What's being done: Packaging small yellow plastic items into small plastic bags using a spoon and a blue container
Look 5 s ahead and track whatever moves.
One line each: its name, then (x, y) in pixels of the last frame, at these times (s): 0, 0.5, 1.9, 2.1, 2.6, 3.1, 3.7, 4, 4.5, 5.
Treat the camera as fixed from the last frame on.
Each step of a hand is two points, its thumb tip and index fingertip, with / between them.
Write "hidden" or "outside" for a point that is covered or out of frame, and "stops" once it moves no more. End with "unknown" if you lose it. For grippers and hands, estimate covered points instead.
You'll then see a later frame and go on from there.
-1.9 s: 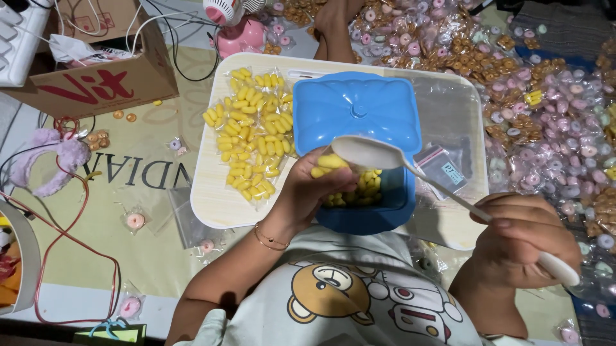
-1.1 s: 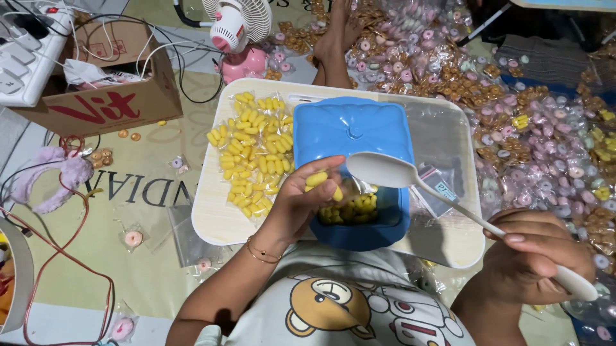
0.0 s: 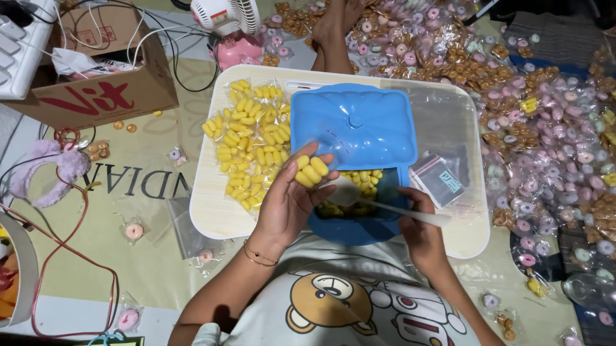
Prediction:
white plastic spoon: (383, 206) (390, 203) (391, 195) (392, 195) (463, 179) (456, 174) (448, 201) (452, 212) (438, 203) (442, 206)
small clear bag of yellow pieces: (316, 165) (317, 166) (314, 161) (314, 161) (325, 161) (335, 175) (331, 178) (328, 179) (327, 181) (321, 178)
small yellow plastic piece: hidden hidden hidden hidden (374, 174) (347, 156) hidden hidden hidden hidden
left hand: (294, 164)/(315, 146) (294, 166)/(315, 148) (293, 161)/(313, 143) (293, 161)/(313, 144) (305, 161)/(326, 143) (316, 168)/(341, 156) (336, 189)/(338, 156) (338, 189)/(334, 155) (340, 191)/(339, 157) (331, 183)/(340, 159)
right hand: (405, 214)/(404, 187) (426, 204)/(415, 198) (441, 191)/(429, 194) (445, 191)/(434, 194) (560, 175)/(543, 183) (543, 245)/(525, 222) (534, 288)/(516, 249) (549, 280)/(519, 262) (525, 258)/(501, 246) (542, 271)/(514, 254)

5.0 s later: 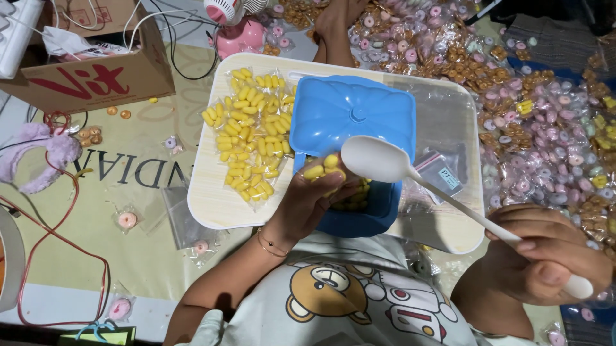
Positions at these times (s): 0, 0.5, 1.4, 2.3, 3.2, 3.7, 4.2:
white plastic spoon: (449, 200) (445, 192) (384, 191) hidden hidden hidden hidden
small clear bag of yellow pieces: (327, 169) (328, 173) (311, 163) (384, 182) stops
left hand: (338, 175)/(346, 151) (330, 170)/(347, 151) (287, 148)/(320, 133) (374, 184)/(378, 160) (361, 172)/(370, 170) (366, 178)/(374, 170) (363, 175)/(368, 167)
right hand: (549, 264)/(519, 247) (530, 266)/(513, 234) (443, 204)/(437, 185) (404, 180)/(411, 177) (406, 182)/(413, 182) (406, 187)/(417, 184) (410, 175)/(421, 165)

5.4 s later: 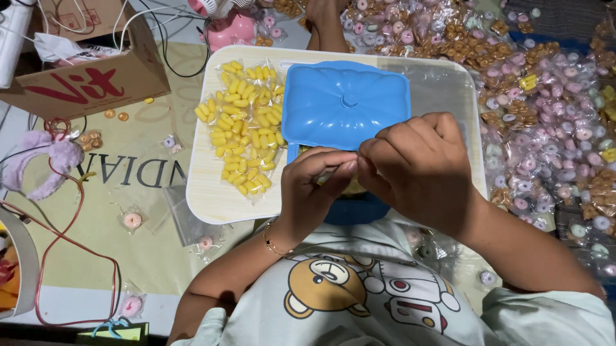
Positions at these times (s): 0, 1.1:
small clear bag of yellow pieces: (354, 177) (344, 149)
left hand: (351, 165)/(356, 160) (333, 139)/(337, 133)
right hand: (361, 150)/(374, 155) (347, 127)/(361, 119)

